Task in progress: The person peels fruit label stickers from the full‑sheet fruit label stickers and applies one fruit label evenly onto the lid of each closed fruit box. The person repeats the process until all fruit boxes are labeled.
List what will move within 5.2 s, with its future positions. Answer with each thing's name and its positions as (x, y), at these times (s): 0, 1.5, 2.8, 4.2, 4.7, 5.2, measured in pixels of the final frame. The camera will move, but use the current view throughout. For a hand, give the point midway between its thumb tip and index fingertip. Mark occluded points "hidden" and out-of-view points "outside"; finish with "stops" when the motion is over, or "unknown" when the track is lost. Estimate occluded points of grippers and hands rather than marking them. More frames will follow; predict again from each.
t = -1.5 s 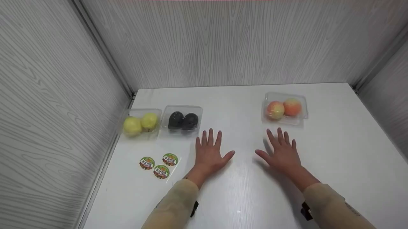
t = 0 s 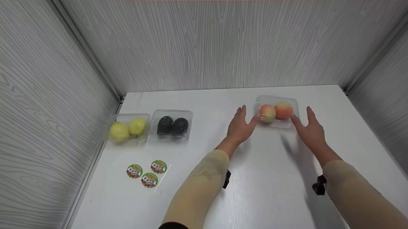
clear plastic box of peaches: (276, 112) (273, 113) (249, 122) (240, 127) (233, 131) (229, 136)
left hand: (248, 107) (257, 111) (231, 123) (226, 128) (219, 133) (215, 139)
right hand: (298, 108) (286, 112) (262, 121) (251, 127) (246, 133) (241, 137)

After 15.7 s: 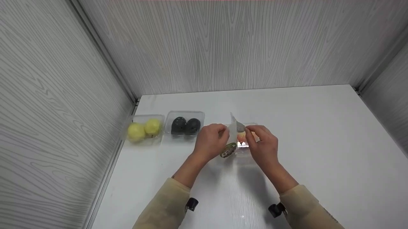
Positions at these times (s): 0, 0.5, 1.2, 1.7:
white fruit sticker sheet: (231, 135) (225, 139) (210, 147) (200, 156)
left hand: (226, 128) (218, 131) (204, 138) (187, 149)

